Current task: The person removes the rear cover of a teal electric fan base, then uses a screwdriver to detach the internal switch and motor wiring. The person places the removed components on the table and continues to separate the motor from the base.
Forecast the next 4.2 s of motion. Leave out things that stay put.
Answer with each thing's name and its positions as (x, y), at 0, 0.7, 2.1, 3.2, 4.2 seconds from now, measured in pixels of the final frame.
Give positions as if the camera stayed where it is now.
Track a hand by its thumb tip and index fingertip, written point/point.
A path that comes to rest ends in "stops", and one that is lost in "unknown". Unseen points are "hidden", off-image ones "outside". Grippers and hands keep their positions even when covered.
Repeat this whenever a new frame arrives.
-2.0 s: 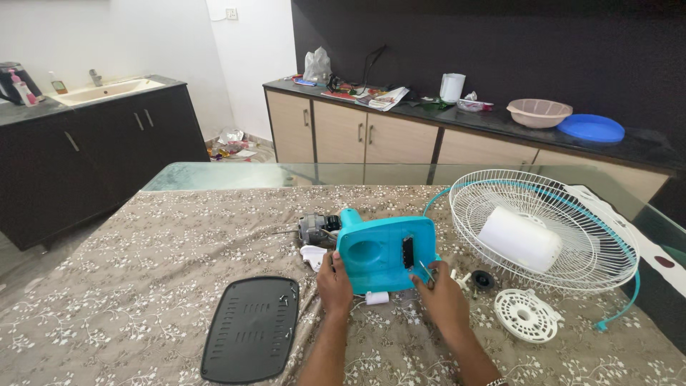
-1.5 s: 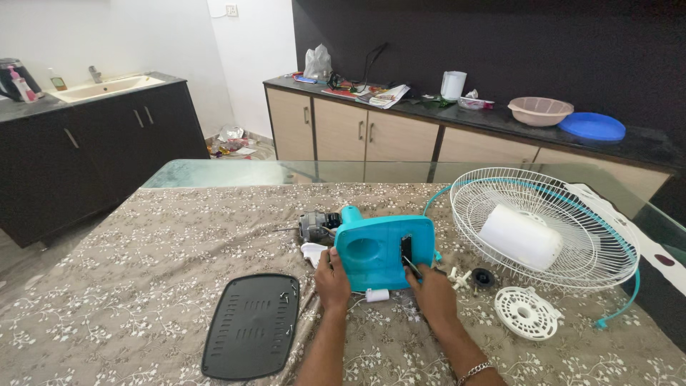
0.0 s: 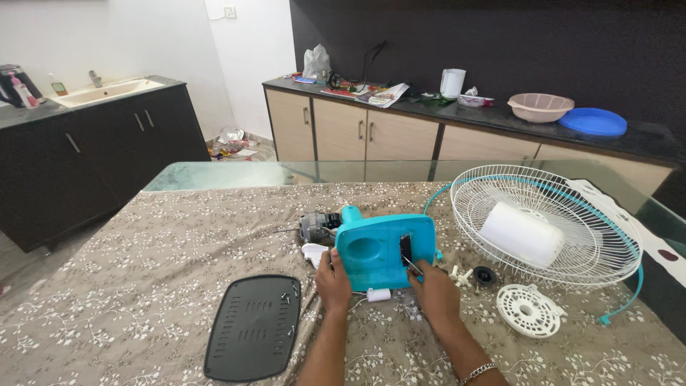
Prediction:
green-handled screwdriver: (416, 269) (415, 268) (372, 290) (395, 274) (415, 263)
left hand: (335, 249)/(339, 254) (333, 248)/(339, 252) (353, 301)/(357, 290) (284, 337)/(283, 330) (395, 292)/(388, 273)
right hand: (409, 273)/(416, 270) (408, 275)/(414, 267) (362, 292)/(362, 293) (383, 279)/(383, 281) (398, 266)/(415, 251)

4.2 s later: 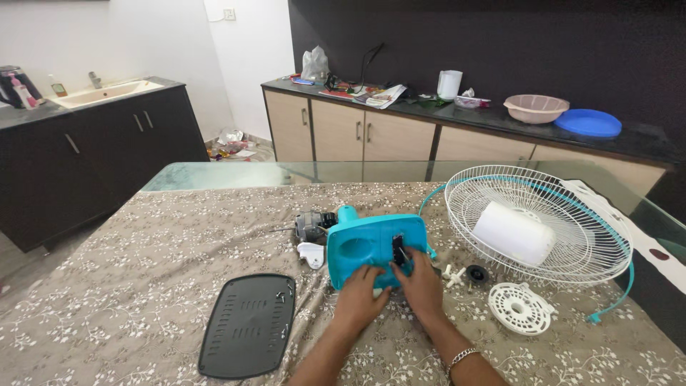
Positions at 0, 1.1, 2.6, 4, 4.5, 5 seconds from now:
green-handled screwdriver: (408, 261) (409, 257) (407, 249) (430, 266) stops
left hand: (389, 289)/(382, 271) (381, 301)/(379, 288) (374, 283)/(372, 277) (399, 249)/(390, 234) (401, 249)/(393, 233) (396, 253)/(393, 238)
right hand: (392, 264)/(409, 249) (392, 259)/(409, 251) (391, 251)/(408, 245) (417, 258)/(424, 248) stops

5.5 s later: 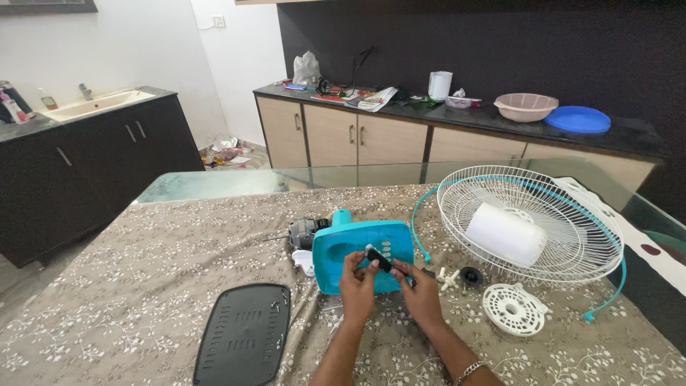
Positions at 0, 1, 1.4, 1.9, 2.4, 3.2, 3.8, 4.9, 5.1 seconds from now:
teal fan base: (362, 255) (362, 255) (362, 255) (362, 255) (362, 255) (356, 253) (372, 254) (434, 249) (439, 253)
green-handled screwdriver: (408, 278) (449, 283) (475, 311) (434, 292) (389, 304) (405, 324) stops
black push-button switch: (378, 259) (410, 275) (441, 311) (433, 317) stops
fan motor with wires: (305, 233) (305, 233) (305, 233) (305, 233) (305, 233) (299, 231) (304, 226) (288, 228) (285, 228)
left hand: (375, 262)/(364, 254) (349, 276)/(338, 269) (352, 318)/(349, 298) (355, 311)/(356, 300) (330, 281)/(321, 280) (310, 248)/(272, 243) (306, 242)/(286, 233) (328, 240)/(332, 239) (320, 233)/(319, 237)
right hand: (394, 273)/(395, 261) (432, 284)/(432, 274) (466, 313)/(464, 307) (423, 291)/(419, 283) (392, 307)/(381, 282) (376, 261)/(409, 227) (410, 223)/(405, 237) (458, 211)/(449, 218) (470, 212)/(459, 221)

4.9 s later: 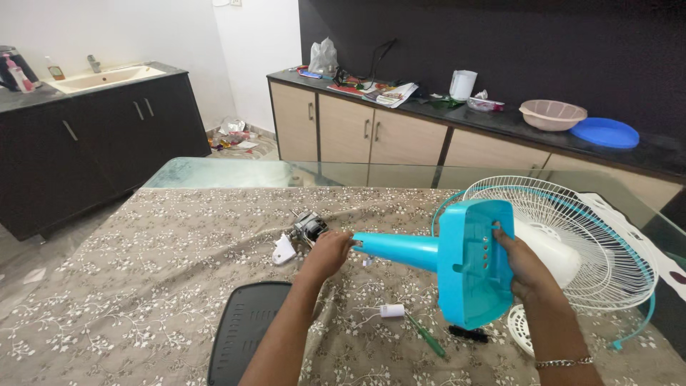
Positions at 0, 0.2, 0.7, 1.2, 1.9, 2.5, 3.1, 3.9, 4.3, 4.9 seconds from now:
teal fan base: (466, 262) (473, 267) (500, 253) (398, 248) (401, 240) stops
left hand: (351, 242)/(354, 241) (342, 234)/(341, 238) (293, 222)/(293, 222) (323, 262)/(315, 254) (350, 278)/(349, 262) (348, 283)/(334, 254) (366, 286)/(367, 282) (361, 286)/(366, 293) stops
right hand: (496, 223)/(482, 229) (510, 227)/(494, 234) (544, 226)/(524, 222) (446, 231)/(438, 228) (424, 233)/(439, 223) (371, 289)/(364, 280) (382, 289)/(375, 279) (383, 278)/(374, 270) (376, 294)/(365, 285) (376, 298)/(371, 288)

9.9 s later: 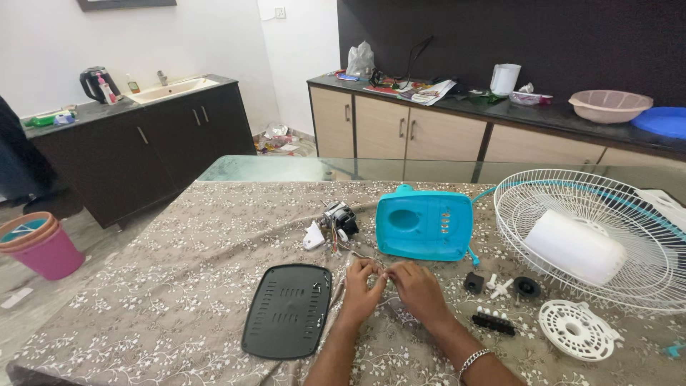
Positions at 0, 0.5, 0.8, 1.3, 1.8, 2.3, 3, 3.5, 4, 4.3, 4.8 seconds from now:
left hand: (383, 277)/(379, 275) (386, 277)/(385, 278) (383, 271)/(385, 273) (383, 271)/(382, 273) (354, 259)/(363, 262) (384, 275)/(387, 269) (389, 277)/(390, 271) (394, 285)/(392, 278) (393, 282)/(388, 281) (385, 274)/(385, 271) (370, 263)/(372, 263)
right hand: (390, 278)/(389, 270) (394, 280)/(392, 269) (397, 276)/(394, 264) (395, 278)/(390, 266) (401, 276)/(398, 264) (397, 277)/(397, 272) (394, 280)/(388, 266) (391, 281)/(383, 267) (398, 274)/(396, 265) (396, 278)/(396, 272) (403, 272)/(404, 273)

